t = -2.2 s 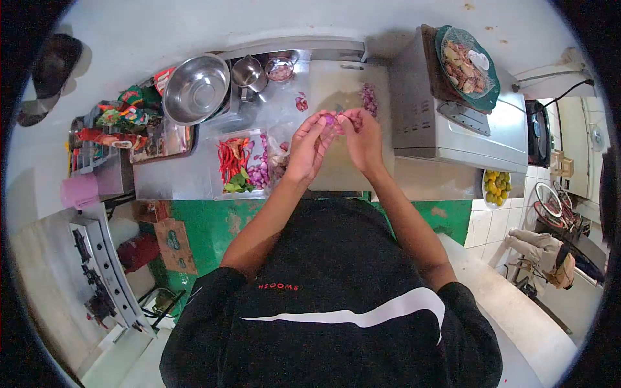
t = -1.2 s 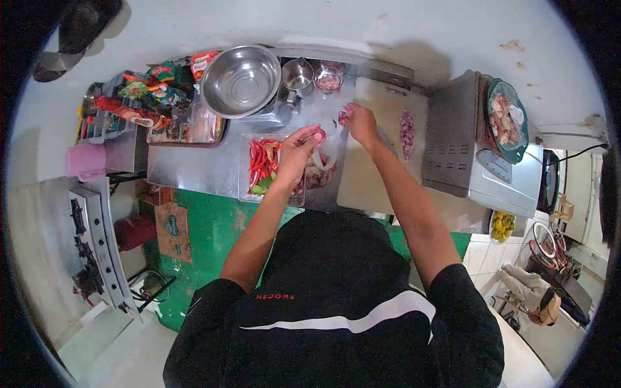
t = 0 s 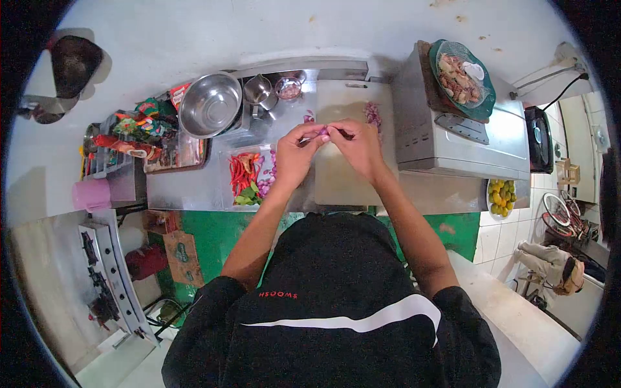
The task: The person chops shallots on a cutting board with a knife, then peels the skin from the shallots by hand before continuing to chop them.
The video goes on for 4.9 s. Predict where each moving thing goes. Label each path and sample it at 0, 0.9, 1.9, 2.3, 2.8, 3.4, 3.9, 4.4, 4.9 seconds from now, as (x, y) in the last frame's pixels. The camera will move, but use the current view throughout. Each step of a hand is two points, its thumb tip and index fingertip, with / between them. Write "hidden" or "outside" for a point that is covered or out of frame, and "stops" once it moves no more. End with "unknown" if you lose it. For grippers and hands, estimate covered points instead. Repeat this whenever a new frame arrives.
small purple shallot: (324, 131) (349, 143) (331, 135) (327, 134) (326, 133) (333, 129) (329, 130) (304, 146) (281, 145)
left hand: (326, 138)/(323, 127) (346, 147)/(345, 140) (333, 142)/(329, 128) (330, 142)/(328, 130) (329, 139)/(329, 127) (331, 134)/(331, 125) (325, 132)/(327, 123) (300, 149)/(302, 143) (276, 147)/(277, 144)
right hand: (331, 132)/(331, 126) (357, 144)/(353, 140) (338, 137)/(338, 134) (335, 133)/(334, 130) (335, 133)/(334, 132) (341, 131)/(341, 131) (350, 124)/(346, 126) (312, 141)/(308, 141) (312, 119)/(310, 119)

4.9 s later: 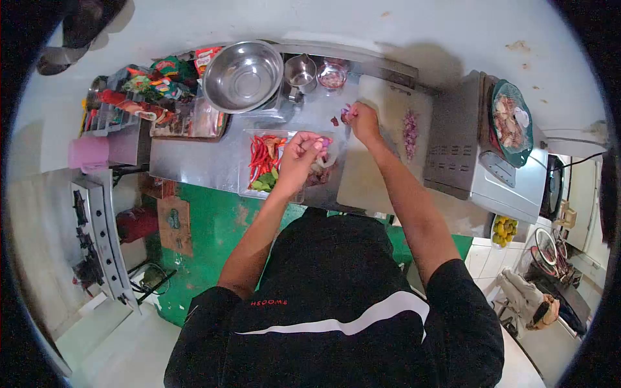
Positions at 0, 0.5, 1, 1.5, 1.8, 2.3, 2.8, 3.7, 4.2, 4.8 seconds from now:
small purple shallot: (325, 143) (347, 148) (390, 165) (399, 164) (397, 166) (404, 170) (405, 168) (407, 167) (406, 166) (400, 164)
left hand: (319, 143)/(320, 140) (342, 149)/(338, 143) (387, 164)/(384, 156) (395, 171)/(396, 160) (392, 172)/(394, 160) (398, 177)/(404, 162) (400, 176)/(403, 161) (401, 174)/(408, 162) (401, 172)/(404, 160) (390, 158)/(397, 160)
right hand: (352, 115)/(349, 115) (366, 128)/(365, 121) (391, 173)/(395, 160) (404, 172)/(407, 160) (406, 169)/(407, 164) (410, 172)/(415, 165) (414, 170)/(420, 166) (417, 170)/(418, 165) (413, 170)/(421, 165) (413, 166)/(412, 167)

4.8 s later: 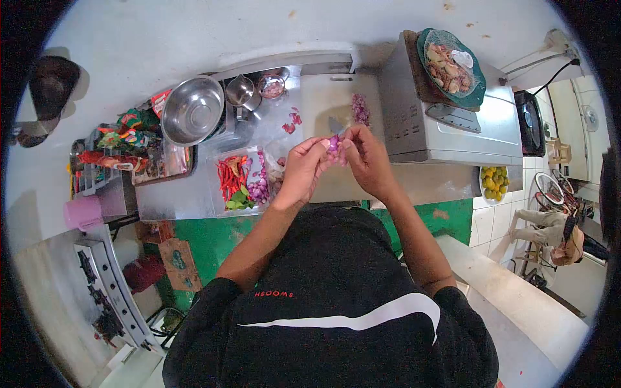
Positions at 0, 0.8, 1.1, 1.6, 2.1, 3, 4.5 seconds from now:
small purple shallot: (334, 144) (291, 144) (268, 147) (218, 185) hidden hidden hidden
blue-grey kitchen knife: (344, 142) (344, 142) (344, 142) (344, 142) (344, 142) (350, 151) (356, 152)
left hand: (323, 141)/(333, 141) (282, 146)/(289, 147) (260, 150)/(266, 150) (215, 186)/(219, 183) (249, 181)/(246, 176) (252, 169)/(252, 162) (279, 161)/(279, 153)
right hand: (345, 141)/(346, 143) (313, 156)/(314, 150) (295, 151)/(294, 150) (306, 148)/(303, 147) (319, 164)/(319, 161) (349, 181)/(350, 179) (369, 183)/(374, 170)

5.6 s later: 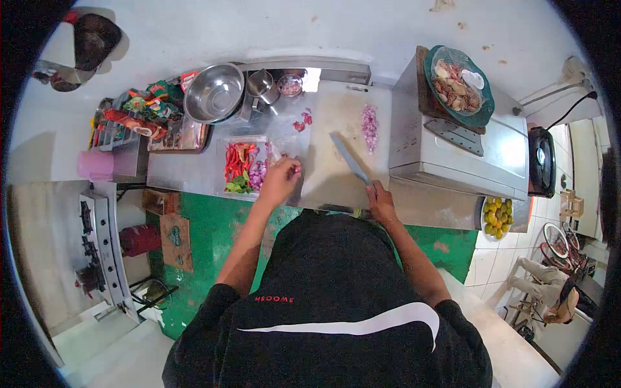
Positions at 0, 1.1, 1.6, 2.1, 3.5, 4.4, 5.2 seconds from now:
reddish shallot: (296, 169) (282, 174) (288, 179) hidden (330, 154) stops
blue-grey kitchen knife: (354, 165) (331, 140) (332, 164) (340, 150) (352, 154) (344, 152) (340, 150)
left hand: (299, 174)/(298, 167) (284, 180)/(286, 172) (290, 186)/(292, 178) (320, 176)/(322, 173) (335, 157)/(335, 152) (337, 151)/(336, 150) (336, 152)/(335, 150)
right hand: (367, 189)/(370, 185) (333, 168)/(336, 171) (334, 189)/(338, 189) (346, 176)/(347, 176) (358, 181)/(366, 176) (348, 178)/(355, 175) (344, 179)/(351, 176)

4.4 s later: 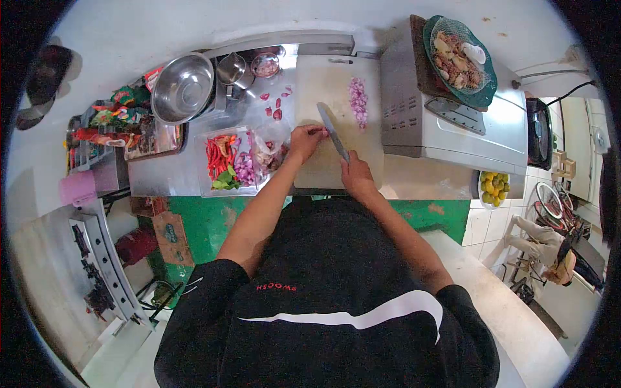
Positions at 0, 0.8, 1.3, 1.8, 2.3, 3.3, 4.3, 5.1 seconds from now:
reddish shallot: (323, 133) (322, 133) (324, 131) (325, 130) (324, 132) (327, 132) (328, 120) (322, 116)
blue-grey kitchen knife: (335, 136) (331, 134) (345, 142) (349, 157) (347, 158) (352, 157) (341, 126) (354, 124)
left hand: (326, 132)/(325, 130) (325, 133)/(323, 131) (327, 132)/(323, 129) (326, 131)/(322, 129) (327, 135)/(323, 130) (327, 133)/(322, 130) (324, 123)/(325, 116) (320, 119)/(320, 113)
right hand: (342, 161)/(348, 156) (336, 162)/(344, 157) (354, 167)/(361, 163) (362, 183)/(368, 182) (359, 185)/(366, 183) (363, 182)/(370, 180) (352, 158)/(354, 153) (358, 154)/(364, 148)

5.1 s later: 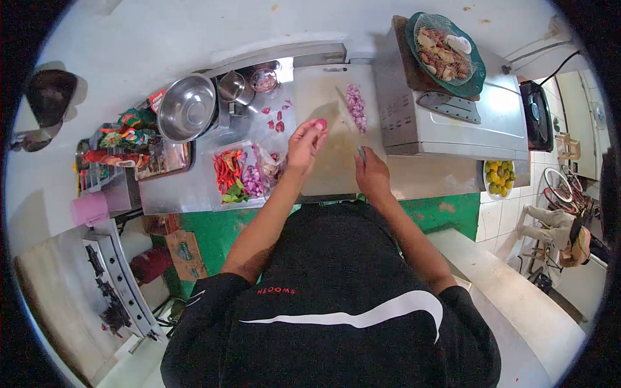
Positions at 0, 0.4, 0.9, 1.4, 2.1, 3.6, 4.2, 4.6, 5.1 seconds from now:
reddish shallot: (320, 124) (319, 120) (323, 125) (327, 124) (328, 129) (336, 120) (333, 124) (334, 130) (328, 147)
blue-grey kitchen knife: (352, 129) (350, 137) (342, 125) (338, 125) (336, 125) (343, 117) (339, 121) (356, 114) (350, 111)
left hand: (318, 127)/(319, 121) (314, 124)/(315, 116) (318, 129)/(319, 126) (325, 129)/(328, 119) (330, 128)/(334, 127) (337, 119)/(343, 121) (334, 123)/(338, 122) (327, 129)/(334, 128) (329, 148)/(330, 141)
right hand: (359, 158)/(364, 151) (356, 159)/(360, 158) (356, 160)/(356, 161) (355, 160)/(357, 162) (353, 160)/(357, 158) (354, 155)/(357, 159) (350, 158)/(355, 157) (349, 147)/(357, 150) (335, 146)/(344, 145)

